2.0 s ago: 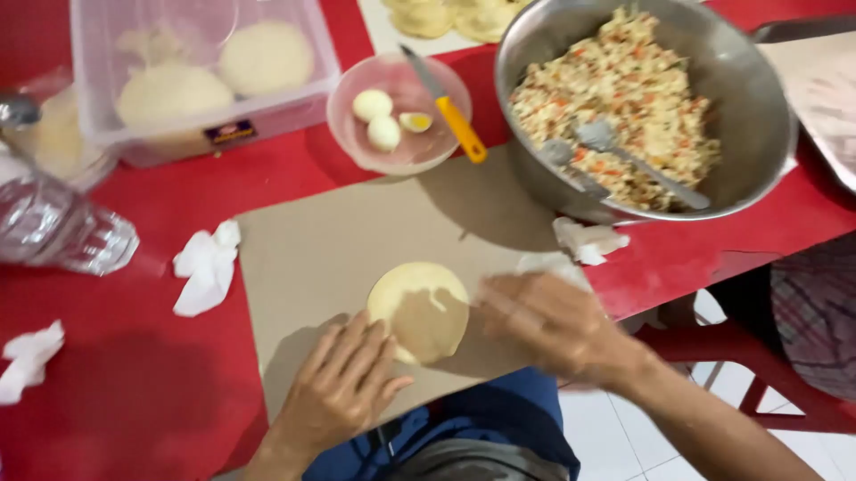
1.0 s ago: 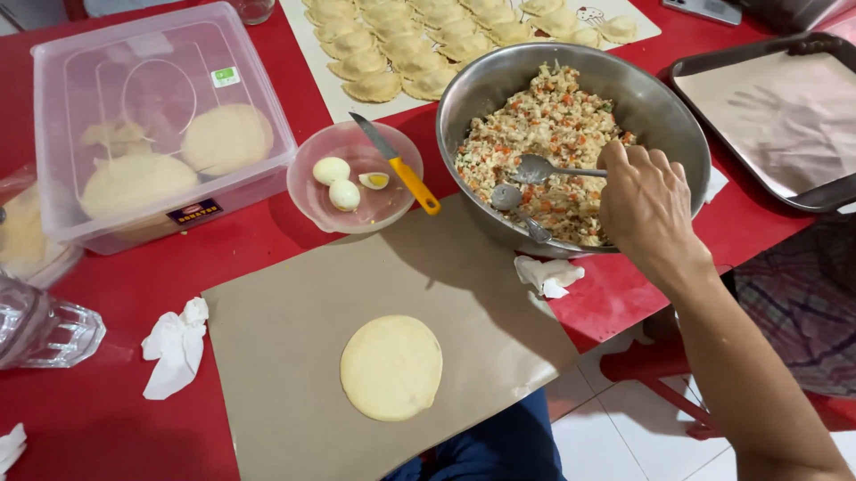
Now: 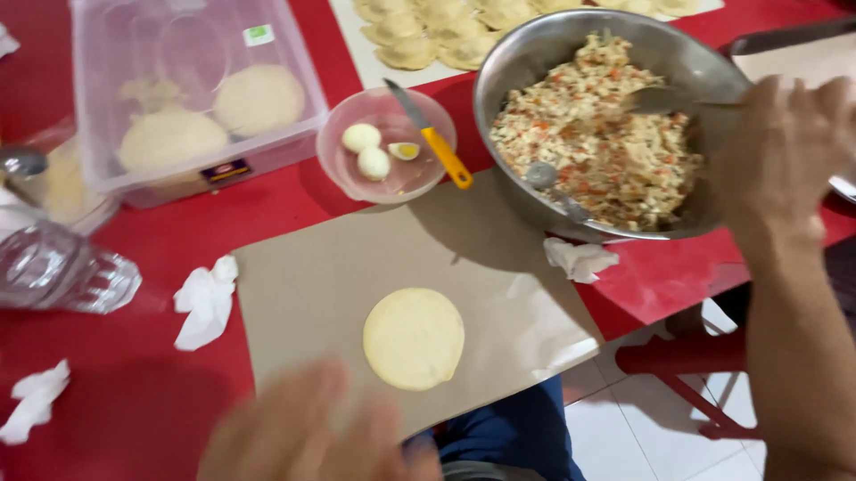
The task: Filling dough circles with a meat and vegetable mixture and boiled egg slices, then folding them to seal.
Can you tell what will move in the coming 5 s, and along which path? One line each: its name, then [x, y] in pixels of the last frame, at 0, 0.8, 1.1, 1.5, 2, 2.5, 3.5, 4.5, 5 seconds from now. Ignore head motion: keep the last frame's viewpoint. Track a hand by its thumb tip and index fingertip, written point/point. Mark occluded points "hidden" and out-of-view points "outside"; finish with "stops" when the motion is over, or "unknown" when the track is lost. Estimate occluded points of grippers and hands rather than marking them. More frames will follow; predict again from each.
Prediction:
metal spoon: [695, 103] [662, 123] [620, 135] [569, 142] [596, 124] [649, 128] [633, 159] [420, 330] [411, 334]
metal spoon: [559, 194] [559, 194] [559, 194] [559, 194] [559, 194] [527, 203] [456, 222] [378, 341] [374, 341]
left hand: [413, 458]/[381, 398] [453, 236]/[461, 231] [481, 398]/[437, 402] [461, 304]/[481, 279] [630, 236]/[632, 201] [518, 196]/[544, 178] [402, 237]/[395, 248] [343, 374]/[351, 362] [328, 373]/[348, 355]
right hand: [753, 131]/[769, 113] [715, 144]/[701, 132] [655, 147]/[635, 128] [600, 137]/[584, 136] [619, 129]/[594, 120] [661, 136]/[651, 130] [667, 152]/[654, 141] [481, 295]/[469, 301] [478, 294]/[468, 304]

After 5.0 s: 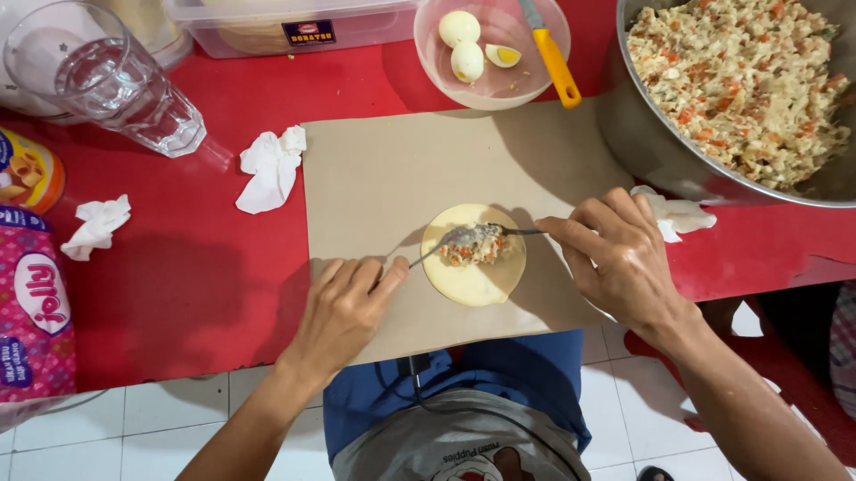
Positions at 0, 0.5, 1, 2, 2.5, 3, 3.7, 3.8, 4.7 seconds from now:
metal spoon: [524, 232] [522, 232] [540, 220] [552, 246] [538, 263] [538, 245] [534, 235] [540, 230] [531, 249]
metal spoon: [436, 250] [445, 257] [438, 259] [418, 279] [424, 276] [425, 280] [445, 283] [439, 278] [417, 282]
left hand: [382, 271]/[405, 258] [389, 280]/[407, 267] [398, 289]/[410, 283] [400, 314]/[393, 302] [400, 322]/[406, 310] [395, 324]/[406, 314] [427, 326]/[423, 311] [421, 320]/[418, 305] [401, 332]/[401, 322]
right hand: [560, 225]/[545, 234] [561, 226]/[542, 236] [609, 223]/[579, 230] [594, 246]/[584, 255] [596, 280]/[570, 272] [583, 241]/[573, 240] [608, 216]/[572, 232] [610, 215]/[571, 226] [596, 240]/[572, 241]

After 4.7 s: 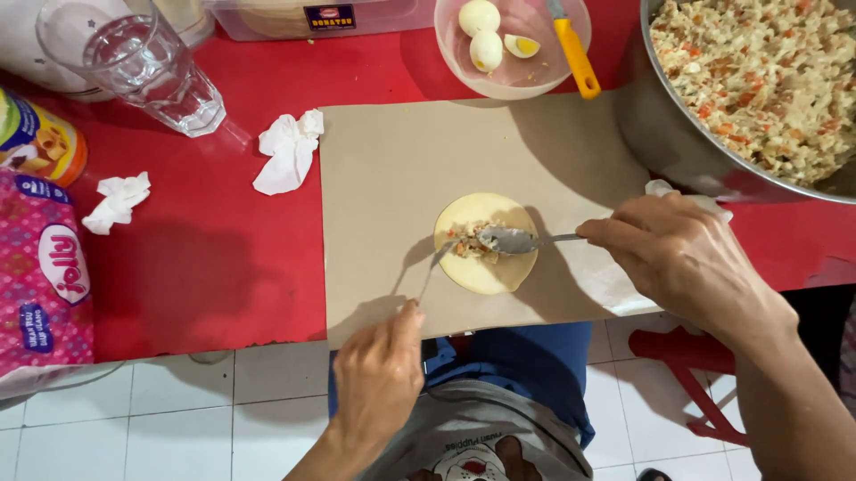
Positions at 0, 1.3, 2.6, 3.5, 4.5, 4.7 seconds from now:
metal spoon: [546, 239] [554, 232] [565, 231] [819, 128] stops
metal spoon: [432, 267] [450, 263] [423, 263] [719, 119] [725, 126] [725, 126]
left hand: [414, 317]/[414, 307] [426, 308]/[429, 307] [386, 296]/[382, 284] [670, 146]/[663, 138] [495, 108]/[503, 108] [498, 102]/[504, 104]
right hand: [612, 231]/[588, 232] [614, 237]/[603, 229] [619, 233]/[609, 237] outside [592, 135]/[600, 92] [580, 99]/[593, 54]

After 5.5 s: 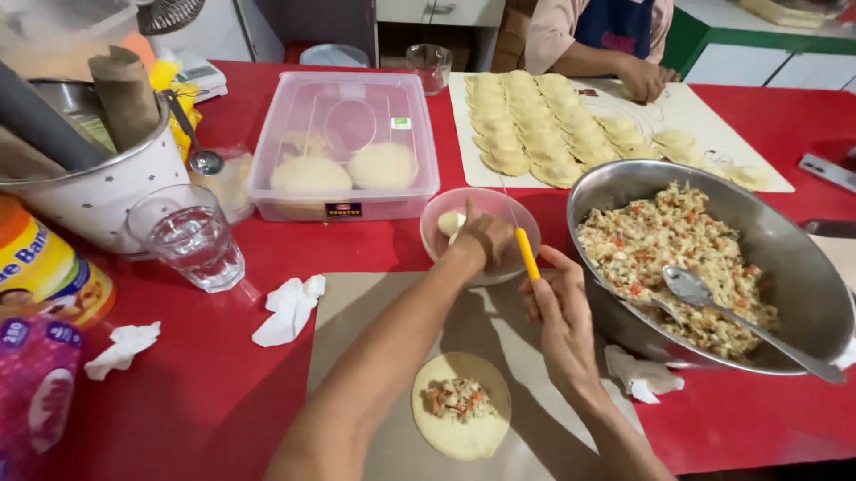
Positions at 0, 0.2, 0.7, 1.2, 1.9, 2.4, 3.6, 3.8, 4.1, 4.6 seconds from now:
yellow-handled knife: [519, 230] [528, 247] [554, 294] [497, 401] [479, 451] [480, 450] [478, 438] [480, 439] [482, 444] [497, 427]
boiled egg wedge: [491, 243] [491, 243] [493, 244] [438, 412] [441, 414] [442, 413] [440, 408] [438, 407] [433, 411] [428, 428]
left hand: [494, 252]/[501, 247] [493, 255]/[507, 250] [504, 257]/[503, 234] [444, 422]/[454, 389] [442, 422]/[452, 391] [443, 418]/[453, 388] [441, 410]/[452, 387] [441, 408]/[452, 388] [439, 414]/[448, 389] [435, 429]/[439, 405]
right hand: [544, 281]/[547, 251] [553, 304]/[546, 271] [590, 363]/[561, 320] [538, 464]/[534, 421] outside/[511, 469] outside/[511, 467] outside/[509, 456] [541, 480]/[508, 456] [543, 471]/[501, 454] [551, 455]/[527, 430]

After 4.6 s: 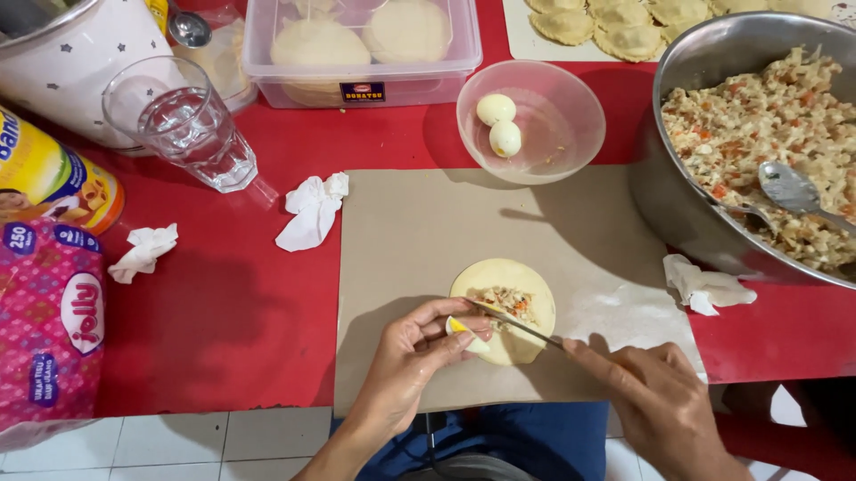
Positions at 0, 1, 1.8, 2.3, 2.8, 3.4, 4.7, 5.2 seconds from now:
yellow-handled knife: [542, 335] [569, 317] [571, 78] [580, 86] stops
boiled egg wedge: [465, 334] [488, 350] [524, 150] [556, 109] [548, 123] [537, 141] stops
left hand: [473, 335]/[476, 310] [496, 349]/[495, 323] [538, 149]/[542, 124] [566, 123]/[575, 98] [520, 136]/[542, 128] [537, 120]/[545, 115] [500, 312]/[497, 302] [469, 306]/[466, 288]
right hand: [598, 363]/[576, 340] [613, 316]/[618, 344] [566, 149]/[584, 104] [561, 131]/[578, 94] [554, 141]/[557, 110] [567, 158]/[550, 116] [515, 312]/[504, 299] [544, 291]/[530, 274]

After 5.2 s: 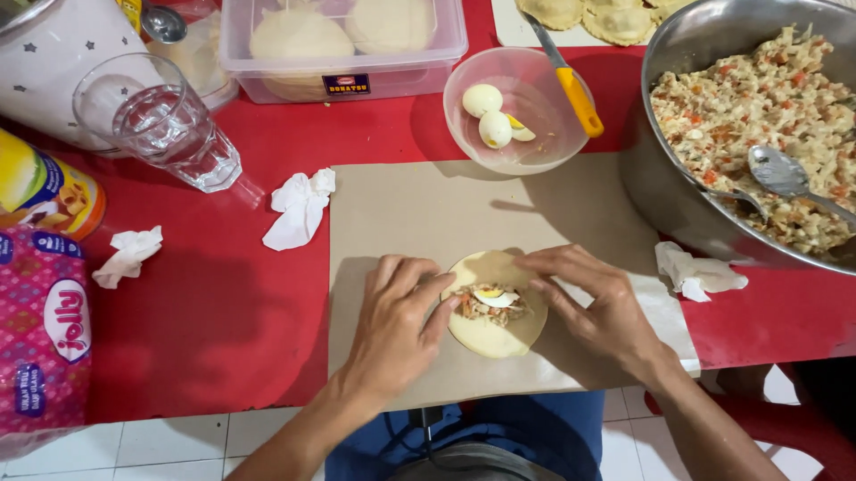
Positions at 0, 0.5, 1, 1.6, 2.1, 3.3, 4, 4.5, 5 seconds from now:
flat dough circle: [495, 305] [495, 305] [495, 305] [495, 306] [496, 317] [499, 322] [497, 313] stops
crumpled white tissue: [697, 273] [697, 273] [697, 273] [697, 273] [697, 273] [465, 193] [278, 303] stops
left hand: [455, 300]/[453, 282] [461, 327]/[457, 303] [444, 308]/[454, 296] [466, 273]/[471, 246] [482, 285]/[489, 282] [457, 251]/[458, 261] [343, 264]/[350, 229] [489, 277]/[499, 271] [500, 278]/[497, 285]
right hand: [530, 283]/[516, 267] [530, 312]/[527, 299] [545, 297]/[535, 285] [495, 267]/[498, 263] [508, 291]/[498, 285] [504, 275]/[499, 269] [500, 281]/[491, 274] [508, 279]/[497, 274] [512, 361]/[522, 342]

